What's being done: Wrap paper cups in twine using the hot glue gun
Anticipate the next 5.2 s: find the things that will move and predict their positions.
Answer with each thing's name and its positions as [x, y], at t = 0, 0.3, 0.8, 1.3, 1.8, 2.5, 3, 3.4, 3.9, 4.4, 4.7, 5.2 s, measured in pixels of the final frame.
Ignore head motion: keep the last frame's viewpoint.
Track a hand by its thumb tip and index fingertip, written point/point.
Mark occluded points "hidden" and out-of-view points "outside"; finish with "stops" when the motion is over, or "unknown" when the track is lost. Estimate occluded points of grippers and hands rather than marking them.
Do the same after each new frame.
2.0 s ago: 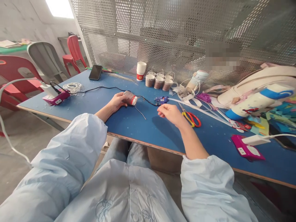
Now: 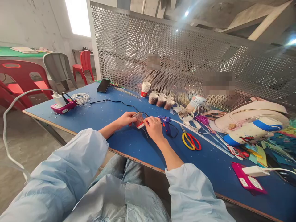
twine-wrapped paper cup: [139, 120] [140, 121] [141, 119] [141, 119] [141, 121] [143, 116] [144, 118] [144, 119] [144, 117] [141, 113] [141, 114] [142, 116]
left hand: [137, 120]/[138, 120] [137, 121]/[138, 122] [137, 122]/[140, 121] [141, 121]/[144, 120] [140, 124]/[143, 123] [142, 120]/[146, 118] [144, 120]/[147, 120] [142, 122]/[145, 122] [142, 120]/[145, 120] [140, 118]/[144, 115] [142, 115]/[144, 115] [142, 117]/[144, 118]
right hand: [144, 120]/[144, 123] [145, 121]/[145, 125] [147, 122]/[146, 121] [147, 122]/[145, 124] [147, 122]/[146, 125] [149, 120]/[148, 120] [149, 119]/[148, 121] [150, 120]/[149, 122] [150, 122]/[151, 122] [153, 130]/[152, 130] [174, 132]/[175, 138] [164, 123]/[164, 126]

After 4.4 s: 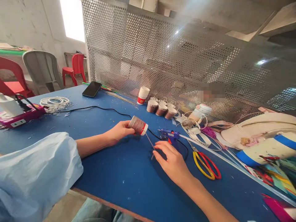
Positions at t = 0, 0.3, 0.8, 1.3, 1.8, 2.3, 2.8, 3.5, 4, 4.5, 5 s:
twine-wrapped paper cup: [138, 126] [138, 127] [139, 130] [141, 130] [141, 130] [141, 131] [141, 132] [141, 134] [141, 134] [141, 135] [139, 130]
blue hot glue gun: [171, 136] [171, 136] [172, 136] [165, 146] [163, 149] [165, 149] [167, 149] [169, 151] [172, 147] [174, 143] [174, 133]
left hand: [137, 132]/[142, 128] [140, 129]/[142, 128] [140, 132]/[142, 132] [141, 136]/[144, 134] [141, 137]/[143, 135] [139, 137]/[143, 135] [138, 138]/[143, 137] [136, 140]/[145, 136] [135, 141]/[144, 137] [136, 142]/[143, 137] [138, 134]/[140, 133]
right hand: [156, 151]/[154, 150] [184, 153]/[185, 161] [167, 138]/[168, 141] [160, 150]/[162, 155] [158, 152]/[162, 155] [159, 152]/[162, 156] [161, 152]/[165, 157] [163, 153]/[165, 158] [164, 151]/[166, 157] [167, 145]/[171, 157] [170, 135]/[170, 138]

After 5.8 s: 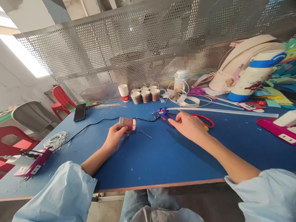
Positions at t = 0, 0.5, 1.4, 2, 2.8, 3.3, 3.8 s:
twine-wrapped paper cup: [127, 124] [128, 125] [133, 128] [132, 129] [132, 132] [133, 126] [131, 126]
left hand: [129, 127]/[130, 124] [130, 128]/[132, 125] [133, 132]/[134, 132] [132, 135]/[133, 135] [128, 138]/[130, 138] [132, 133]/[132, 127] [134, 130]/[134, 128]
right hand: [168, 120]/[175, 122] [138, 127]/[137, 125] [139, 126]/[141, 128] [140, 127]/[142, 129] [142, 129]/[141, 131] [140, 135]/[138, 124] [140, 131]/[138, 127]

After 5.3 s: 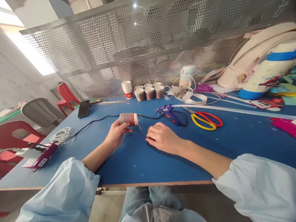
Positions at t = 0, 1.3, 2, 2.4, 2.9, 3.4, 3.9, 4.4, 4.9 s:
twine-wrapped paper cup: [128, 120] [131, 121] [132, 119] [133, 120] [133, 121] stops
blue hot glue gun: [167, 111] [163, 106] [159, 120] [152, 124] [153, 126] [154, 123] [154, 126] [156, 122] [157, 119]
left hand: [131, 123]/[131, 119] [131, 123]/[134, 119] [137, 125]/[131, 122] [139, 125]/[133, 123] [139, 125]/[135, 123] [139, 127]/[134, 124] [139, 126]/[134, 124] [137, 128]/[137, 123] [137, 130]/[137, 124]
right hand: [147, 137]/[150, 139] [162, 113]/[162, 113] [154, 126]/[159, 130] [151, 130]/[158, 133] [151, 129]/[159, 132] [152, 129]/[161, 133] [153, 130]/[160, 133] [153, 127]/[162, 130] [154, 124]/[166, 130]

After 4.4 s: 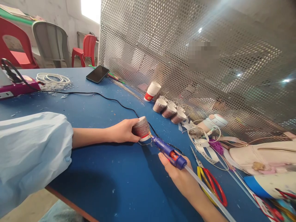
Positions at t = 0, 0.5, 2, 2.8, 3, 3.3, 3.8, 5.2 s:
twine-wrapped paper cup: [142, 128] [142, 130] [142, 131] [141, 123] [140, 122] [138, 120] [139, 126] [141, 141]
blue hot glue gun: [169, 152] [172, 150] [175, 154] [176, 140] stops
left hand: [141, 139]/[142, 132] [139, 140]/[143, 133] [138, 142]/[145, 135] [140, 129]/[143, 127] [139, 127]/[141, 126] [137, 123]/[141, 121] [139, 130]/[142, 127] [136, 144]/[135, 146]
right hand: [160, 154]/[165, 163] [163, 150]/[170, 166] [164, 153]/[173, 170] [170, 141]/[169, 142] [169, 142]/[168, 141] [172, 147]/[177, 148] [159, 159]/[161, 169] [154, 146]/[150, 149]

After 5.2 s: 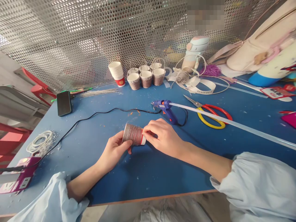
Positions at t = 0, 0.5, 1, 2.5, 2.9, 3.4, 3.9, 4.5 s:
twine-wrapped paper cup: [134, 134] [134, 136] [134, 137] [134, 137] [129, 128] [124, 124] [123, 124] [82, 113]
left hand: [132, 140]/[134, 141] [131, 145]/[132, 145] [128, 146]/[133, 146] [132, 139]/[132, 140] [126, 133]/[128, 133] [122, 128]/[124, 127] [122, 128]/[123, 126] [82, 118]/[76, 122]
right hand: [146, 131]/[145, 135] [145, 131]/[146, 135] [145, 132]/[146, 137] [142, 137]/[144, 140] [147, 125]/[148, 129] [168, 126]/[166, 129] [148, 137]/[143, 127] [146, 159]/[143, 133]

